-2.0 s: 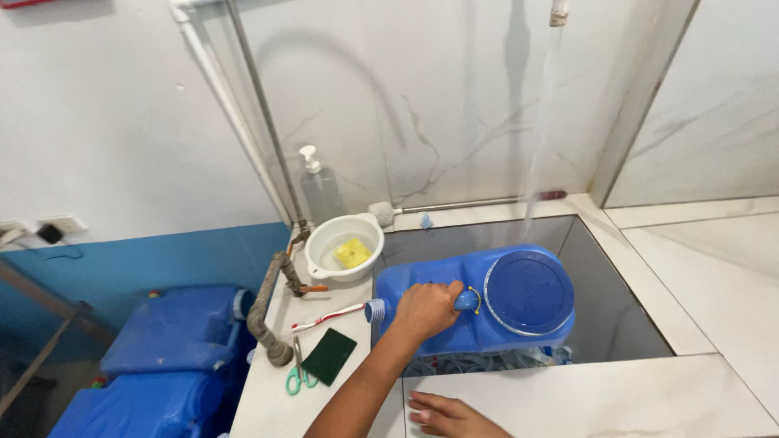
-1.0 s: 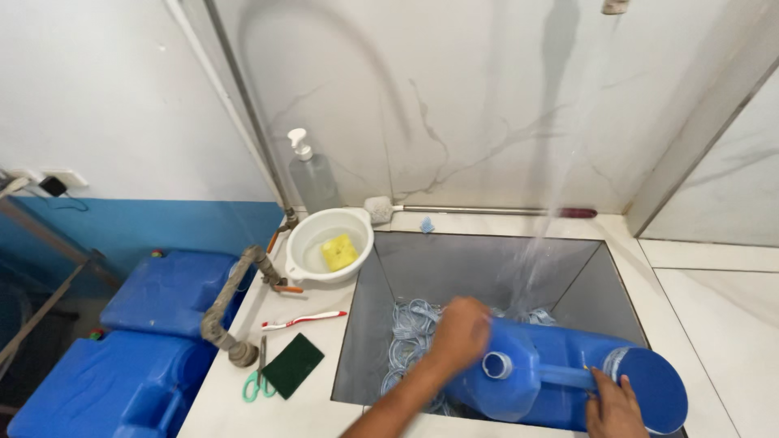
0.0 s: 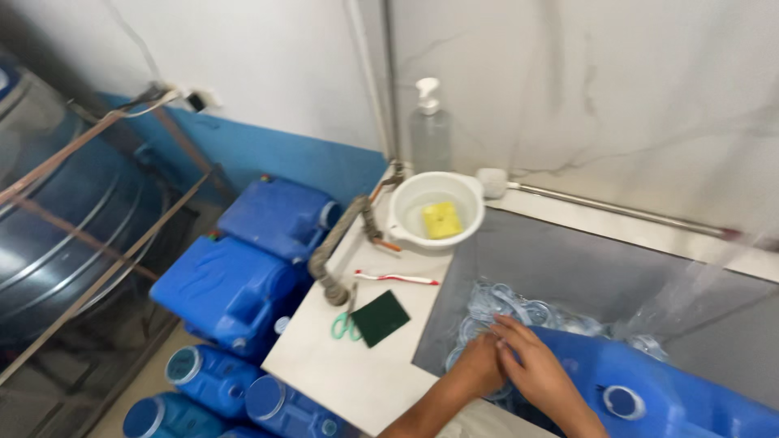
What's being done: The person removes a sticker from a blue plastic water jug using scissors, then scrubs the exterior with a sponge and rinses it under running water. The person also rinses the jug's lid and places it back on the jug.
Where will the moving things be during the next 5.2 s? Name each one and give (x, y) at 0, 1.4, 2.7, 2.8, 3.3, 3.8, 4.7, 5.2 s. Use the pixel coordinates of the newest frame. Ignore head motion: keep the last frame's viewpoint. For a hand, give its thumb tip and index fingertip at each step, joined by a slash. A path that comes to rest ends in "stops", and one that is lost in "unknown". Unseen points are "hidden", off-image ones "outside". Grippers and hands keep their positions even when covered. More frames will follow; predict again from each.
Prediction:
blue plastic water jug: (651, 395) (651, 395) (651, 395) (651, 395) (651, 395) (651, 395) (651, 395) (658, 411)
small blue cap: (623, 402) (623, 402) (580, 365) (579, 365) (551, 355) (538, 373) (492, 320) (403, 283)
green-handled scissors: (347, 319) (641, 428) (623, 398) (601, 415) (572, 410) (555, 370) (591, 298) (778, 408)
left hand: (508, 360)/(511, 347) outside/(626, 413) (605, 380)/(588, 355) (589, 371)/(581, 353) (560, 366)/(560, 354) (548, 383)/(543, 365) (494, 327)/(487, 316) (409, 286)/(406, 276)
right hand: (502, 351)/(492, 327) outside/(621, 432) (626, 419)/(620, 418) (621, 431)/outside (594, 416)/outside (555, 384)/(565, 365) (589, 313)/(605, 306) unknown

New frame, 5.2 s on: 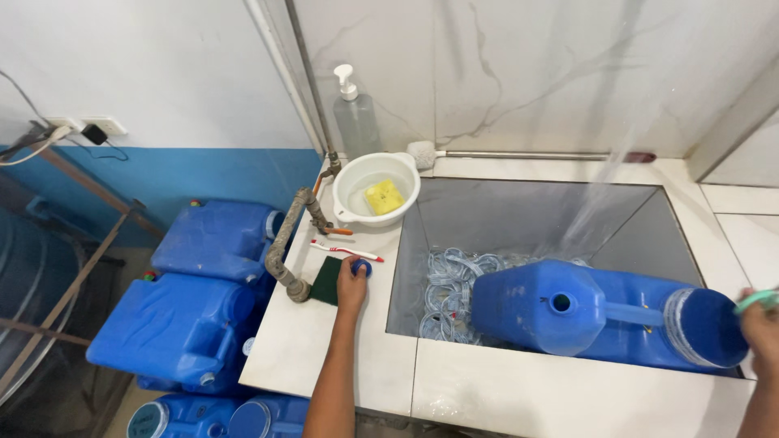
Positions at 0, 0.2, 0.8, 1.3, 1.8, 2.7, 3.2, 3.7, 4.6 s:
blue plastic water jug: (603, 322) (597, 320) (478, 314) (475, 313) (478, 311) (476, 319) (485, 323) stops
large round blue lid: (700, 333) (691, 330) (541, 312) (540, 313) (534, 313) (526, 317) (498, 286) (501, 291) (477, 301)
small blue cap: (360, 268) (385, 278) (375, 293) stops
green-handled scissors: (671, 281) (743, 302) (570, 313) (538, 239) (576, 313) (540, 290) (554, 267) (524, 316) (490, 285)
printed plastic lid seal: (663, 328) (654, 325) hidden hidden hidden hidden (467, 270) (486, 264) (476, 274)
left hand: (367, 269)/(362, 262) (383, 272)/(379, 268) (528, 282)/(529, 272) (536, 315)/(512, 278) (517, 303)/(497, 275) (512, 338)/(495, 305) (485, 283)/(465, 266) (494, 278)/(493, 262) (488, 290)/(486, 267)

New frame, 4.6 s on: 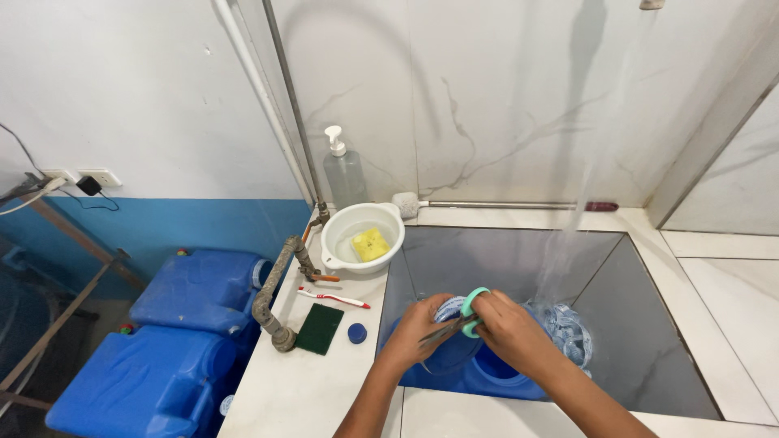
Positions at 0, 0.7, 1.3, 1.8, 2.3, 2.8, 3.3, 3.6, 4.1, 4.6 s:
large round blue lid: (450, 335) (425, 312) (411, 298) (413, 286) (441, 292) (471, 264) (426, 265) (417, 276) (423, 284) (424, 286)
green-handled scissors: (463, 319) (435, 297) (473, 222) (462, 263) (487, 282) (526, 282) (492, 303) (495, 319) (503, 316) (491, 319)
printed plastic lid seal: (448, 308) (422, 295) (382, 292) (380, 275) (420, 264) hidden hidden hidden hidden hidden
left hand: (461, 324)/(459, 302) (430, 308)/(427, 292) (400, 302)/(392, 292) (386, 273)/(388, 265) (408, 262)/(418, 270) (429, 274)/(446, 260) (400, 279)/(413, 250) (392, 282)/(409, 261) (396, 285)/(405, 258) (400, 283)/(393, 277)
right hand: (474, 325)/(476, 310) (447, 301)/(447, 285) (487, 229)/(488, 220) (445, 270)/(447, 261) (459, 290)/(470, 276) (504, 274)/(503, 270) (490, 305)/(499, 313) (487, 307)/(502, 311) (490, 314)/(505, 314) (490, 315)/(508, 321)

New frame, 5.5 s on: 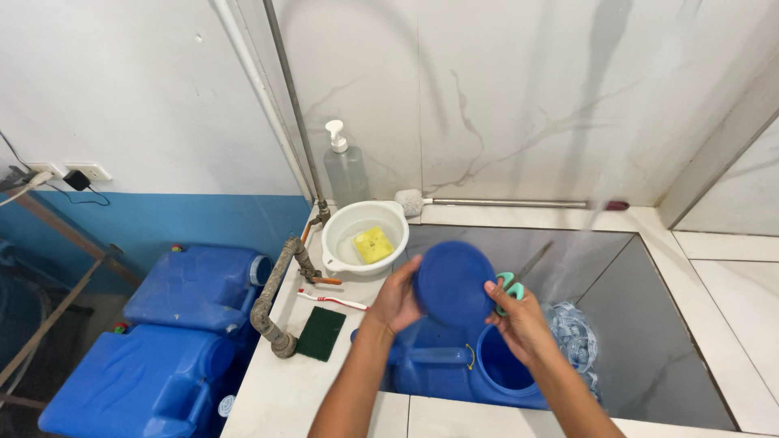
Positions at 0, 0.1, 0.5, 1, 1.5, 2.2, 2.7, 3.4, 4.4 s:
large round blue lid: (455, 283) (453, 271) (426, 269) (415, 272) (422, 273) (337, 336) (417, 293) (452, 269) (456, 271)
green-handled scissors: (514, 283) (508, 289) (469, 332) (471, 338) (483, 314) (360, 293) stops
yellow and green sponge: (372, 245) (372, 245) (372, 245) (372, 245) (372, 245) (372, 245) (383, 223) hidden (454, 246)
left hand: (428, 271)/(450, 266) (420, 281)/(444, 264) (433, 307)/(427, 270) (435, 309)/(425, 279) (436, 308)/(423, 274) (311, 327)/(323, 319) (393, 273)/(410, 273) (430, 245)/(454, 246) (437, 245)/(459, 247)
right hand: (485, 284)/(488, 287) (485, 283)/(484, 289) (478, 331)/(481, 350) (476, 336)/(477, 355) (486, 319)/(490, 333) (353, 275)/(362, 275) (402, 238)/(384, 218) (456, 248)/(459, 248) (462, 253)/(461, 242)

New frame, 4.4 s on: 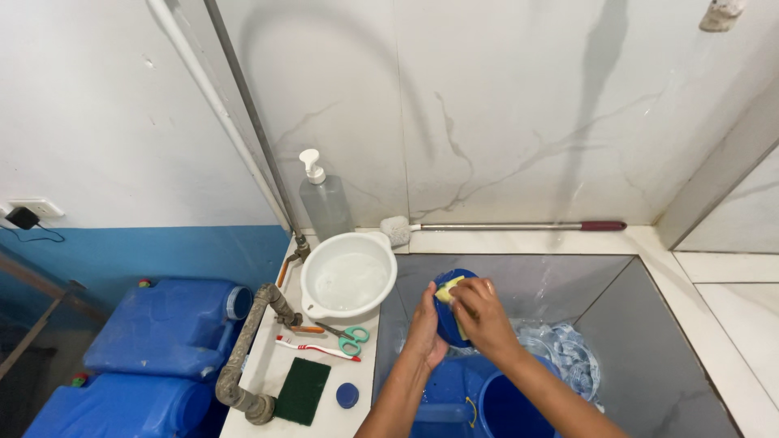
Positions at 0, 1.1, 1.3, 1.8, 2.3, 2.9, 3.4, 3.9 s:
large round blue lid: (453, 309) (466, 325) (472, 332) (458, 298) (478, 303) (451, 327) (341, 363) (322, 385)
yellow and green sponge: (450, 292) (468, 300) (481, 288) (465, 306) (513, 295) (451, 299) (355, 271) (384, 260)
left hand: (431, 285)/(455, 285) (419, 293)/(479, 292) (417, 295)/(479, 292) (441, 284)/(466, 282) (441, 287)/(452, 290) (422, 303)/(461, 300) (368, 374)/(340, 337) (451, 429)/(442, 403)
right hand: (460, 295)/(458, 282) (457, 304)/(456, 297) (463, 299)/(463, 299) (466, 304)/(474, 278) (497, 288)/(495, 295) (454, 319)/(455, 312) (367, 271)/(368, 265) (395, 264)/(387, 253)

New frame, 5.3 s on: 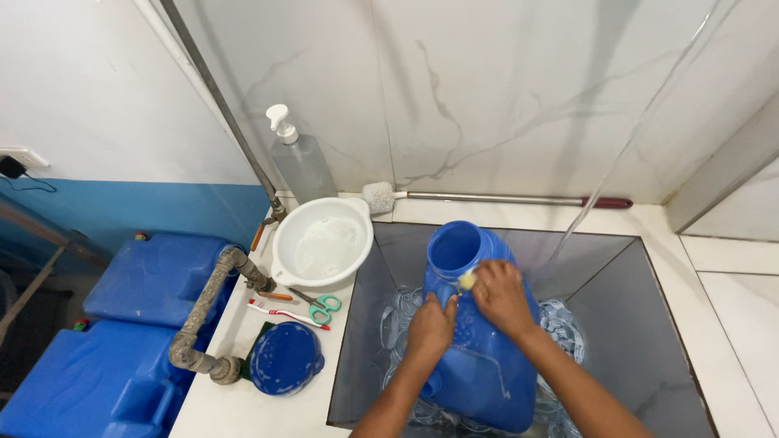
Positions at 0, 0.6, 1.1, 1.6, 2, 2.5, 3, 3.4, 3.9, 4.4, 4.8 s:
blue plastic water jug: (477, 335) (458, 327) (445, 328) (445, 326) (442, 325) (466, 321) (484, 331) (461, 332) (466, 332) stops
yellow and green sponge: (467, 280) (451, 350) (448, 374) (459, 363) (512, 342) (466, 262) (492, 270) (484, 248) (521, 279) (511, 254) (552, 246)
left hand: (452, 298)/(431, 300) (408, 292)/(394, 299) (381, 300)/(375, 316) (383, 301)/(376, 320) (380, 302)/(372, 318) (431, 298)/(419, 310) (446, 293)/(437, 290) (434, 296)/(418, 281) (449, 283)/(432, 275) (462, 268)/(446, 263) (458, 270)/(443, 265)
right hand: (467, 301)/(467, 286) (460, 373)/(449, 350) (458, 357)/(451, 346) (463, 358)/(458, 339) (497, 331)/(509, 319) (461, 269)/(476, 243) (508, 272)/(504, 271) (482, 270)/(486, 257) (523, 268)/(520, 265) (511, 245)/(495, 251) (550, 246)/(544, 248)

